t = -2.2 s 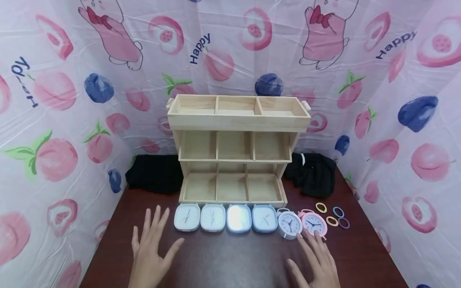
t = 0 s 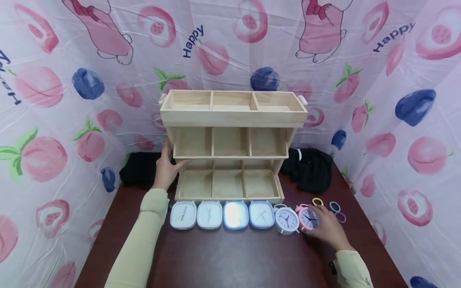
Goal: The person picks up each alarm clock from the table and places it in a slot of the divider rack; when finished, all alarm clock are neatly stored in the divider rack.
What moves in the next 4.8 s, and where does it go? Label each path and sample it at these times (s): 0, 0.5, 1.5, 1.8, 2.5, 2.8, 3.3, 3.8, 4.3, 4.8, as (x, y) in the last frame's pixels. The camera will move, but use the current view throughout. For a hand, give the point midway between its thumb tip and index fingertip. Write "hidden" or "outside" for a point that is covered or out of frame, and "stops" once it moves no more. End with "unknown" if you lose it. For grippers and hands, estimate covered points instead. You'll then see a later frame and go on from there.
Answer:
pink round alarm clock: (308, 218) (309, 206) (259, 182) (257, 183) (259, 187) stops
white round alarm clock: (287, 219) (287, 219) (287, 219) (287, 219) (287, 219) (287, 219) (286, 222) (287, 227) (289, 234) (292, 221)
right hand: (310, 218) (311, 205) (262, 185) (260, 187) (277, 198) (284, 211) (288, 222) (288, 226) (291, 233) (294, 220)

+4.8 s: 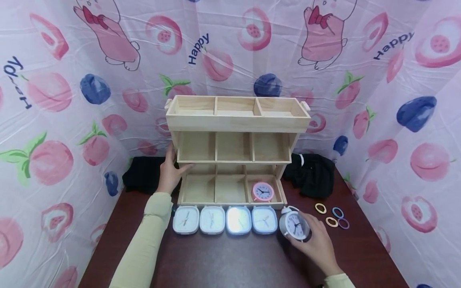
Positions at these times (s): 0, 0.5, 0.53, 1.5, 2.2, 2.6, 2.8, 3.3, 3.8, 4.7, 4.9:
white round alarm clock: (295, 225) (272, 204) (271, 204) (230, 190) stops
blue square alarm clock: (264, 220) (264, 220) (264, 220) (264, 220) (264, 220) (264, 220) (264, 220) (264, 222) (265, 227) (265, 237) (267, 236)
right hand: (297, 225) (275, 207) (273, 206) (233, 191) (237, 196) (258, 205) (266, 212) (269, 226) (270, 233) (270, 239) (273, 238)

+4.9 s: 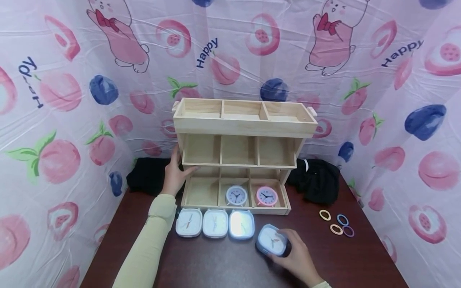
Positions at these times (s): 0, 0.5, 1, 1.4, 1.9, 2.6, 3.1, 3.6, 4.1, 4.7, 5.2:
blue square alarm clock: (272, 241) (253, 212) (211, 192) (202, 191) stops
blue square alarm clock: (241, 225) (241, 225) (241, 225) (241, 225) (241, 225) (241, 225) (241, 225) (245, 230) (253, 236) (264, 239) (284, 188)
right hand: (276, 243) (259, 221) (218, 198) (207, 191) (205, 198) (233, 213) (244, 228) (248, 231) (256, 235) (268, 238) (288, 194)

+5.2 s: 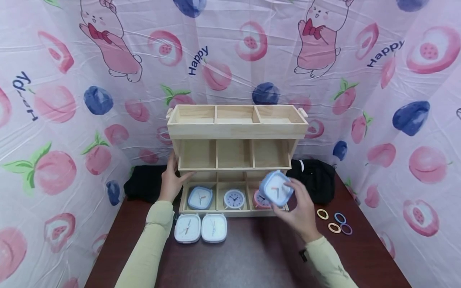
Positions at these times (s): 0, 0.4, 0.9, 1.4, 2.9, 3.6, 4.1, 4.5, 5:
blue square alarm clock: (277, 188) (272, 155) stops
white square alarm clock: (214, 228) (214, 228) (214, 228) (214, 228) (219, 231) (238, 238) (247, 233) (249, 210) (240, 165)
right hand: (283, 195) (279, 161) (272, 159) (272, 162) (223, 234) (245, 239) (253, 234) (255, 215) (246, 173)

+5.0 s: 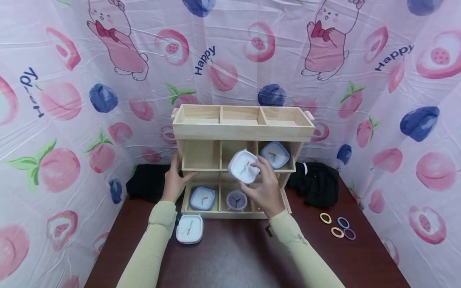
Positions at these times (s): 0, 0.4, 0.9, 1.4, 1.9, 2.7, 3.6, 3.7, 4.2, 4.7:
white square alarm clock: (244, 166) (237, 155) stops
white square alarm clock: (189, 229) (189, 229) (189, 229) (189, 229) (189, 229) (189, 229) (195, 233) (198, 233) (206, 189) (202, 155)
right hand: (250, 175) (242, 160) (240, 162) (237, 174) (212, 210) (195, 232) (204, 234) (206, 233) (214, 191) (210, 156)

